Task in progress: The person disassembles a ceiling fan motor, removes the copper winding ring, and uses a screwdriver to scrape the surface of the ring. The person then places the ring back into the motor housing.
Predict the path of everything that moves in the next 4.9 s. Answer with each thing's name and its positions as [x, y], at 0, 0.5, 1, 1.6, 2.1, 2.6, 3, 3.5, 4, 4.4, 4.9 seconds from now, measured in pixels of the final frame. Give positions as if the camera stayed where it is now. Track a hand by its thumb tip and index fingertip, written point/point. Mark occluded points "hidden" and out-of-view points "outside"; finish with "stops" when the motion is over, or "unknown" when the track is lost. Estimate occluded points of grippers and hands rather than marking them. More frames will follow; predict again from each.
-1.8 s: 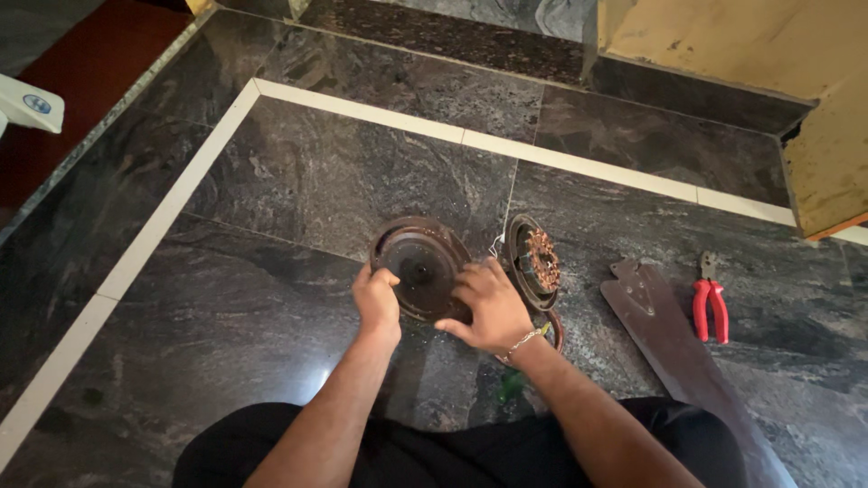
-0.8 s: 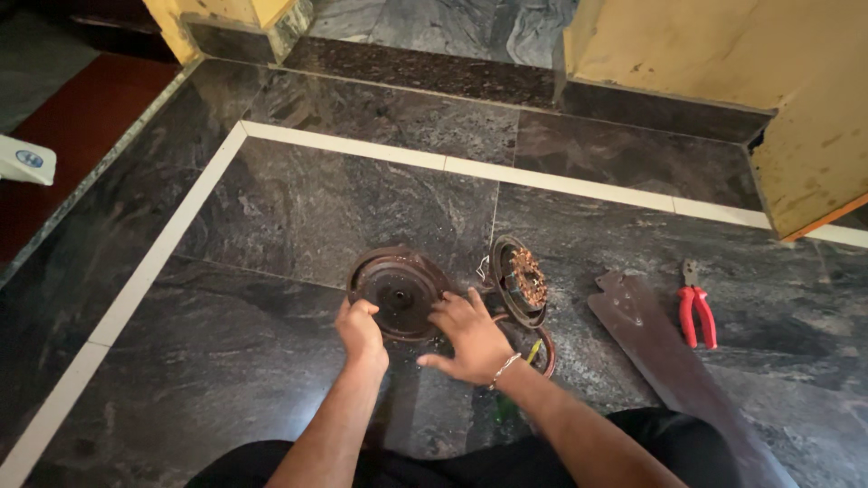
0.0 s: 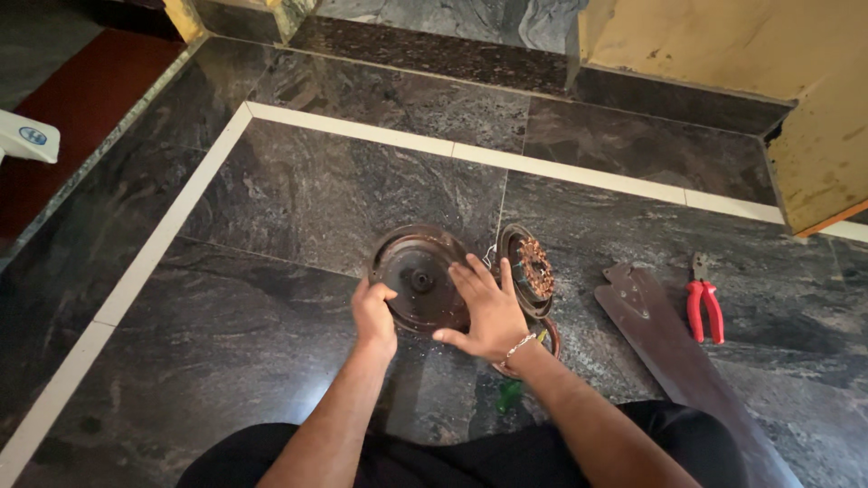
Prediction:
dark brown round motor housing: [420, 279] [443, 289] [442, 285] [436, 278] [434, 275] [430, 274] [425, 270] [426, 274] [440, 283] [415, 279] [424, 291]
left hand: [388, 291]/[392, 274] [405, 299]/[415, 273] [405, 297]/[415, 273] [399, 294]/[407, 271] [393, 293]/[401, 264] [389, 293]/[394, 265] [387, 292]/[390, 257] [389, 295]/[391, 253] [404, 300]/[404, 255] [384, 286]/[383, 264] [413, 275]/[395, 254]
right hand: [433, 341]/[455, 269] [443, 319]/[464, 261] [436, 338]/[446, 279] [424, 374]/[431, 310] [434, 341]/[454, 272] [427, 354]/[441, 285] [427, 359]/[439, 302] [438, 361]/[450, 304] [441, 359]/[447, 310] [420, 361]/[442, 296] [432, 318]/[431, 303]

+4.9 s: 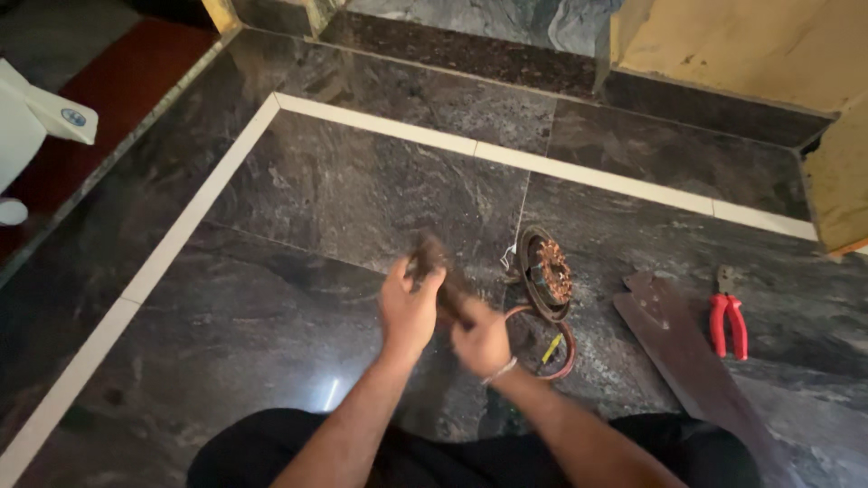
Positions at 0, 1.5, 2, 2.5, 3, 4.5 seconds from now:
dark brown round motor housing: [442, 285] [422, 285] [425, 304] [425, 311] [435, 325] [411, 311]
copper-colored rotor ring: [537, 343] [537, 343] [537, 343] [537, 343] [533, 343] [501, 312]
left hand: [433, 268]/[416, 247] [399, 271]/[396, 261] [395, 287]/[390, 273] [391, 305]/[382, 288] [411, 307]/[387, 295] [493, 363]/[493, 351]
right hand: [448, 312]/[448, 297] [429, 352]/[436, 303] [478, 328]/[480, 315] [553, 335]/[564, 329] [565, 338]/[582, 335] [505, 286]/[508, 282]

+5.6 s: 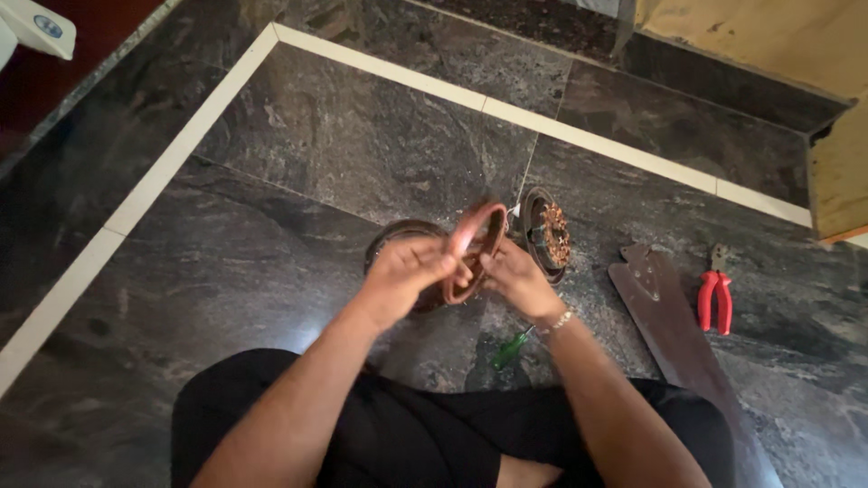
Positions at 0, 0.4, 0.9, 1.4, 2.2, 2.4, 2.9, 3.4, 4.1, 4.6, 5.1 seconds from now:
dark brown round motor housing: [411, 266] [411, 266] [411, 266] [411, 266] [447, 296] stops
copper-colored rotor ring: [473, 252] [426, 255] [414, 270] [416, 273] [447, 296] stops
left hand: [451, 263]/[464, 259] [397, 245]/[394, 248] [372, 266]/[370, 264] [378, 270]/[376, 261] [408, 287]/[398, 276] [409, 281]/[408, 273] [414, 286]/[410, 276] [421, 280]/[398, 252] [424, 280]/[404, 266] [421, 279]/[405, 271] [418, 295]/[395, 278]
right hand: [483, 261]/[474, 249] [458, 259]/[467, 253] [445, 276]/[451, 269] [446, 273]/[451, 269] [473, 273]/[478, 262] [475, 274]/[480, 265] [476, 276]/[481, 269] [485, 281]/[499, 268] [484, 294]/[486, 294] stops

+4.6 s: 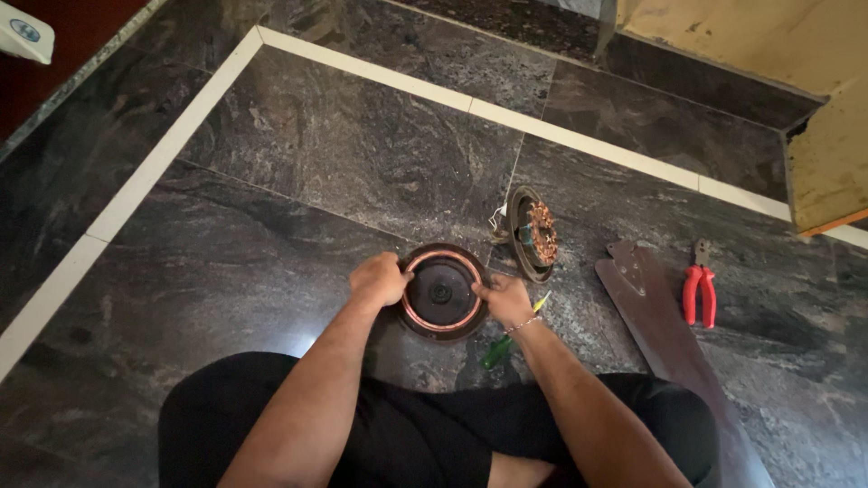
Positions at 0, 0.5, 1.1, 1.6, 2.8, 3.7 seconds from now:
right hand: [474, 285]/[473, 285] [472, 289]/[476, 284] [471, 286]/[471, 282] [473, 286]/[480, 289] [472, 301]/[475, 287] [470, 303]/[487, 285]

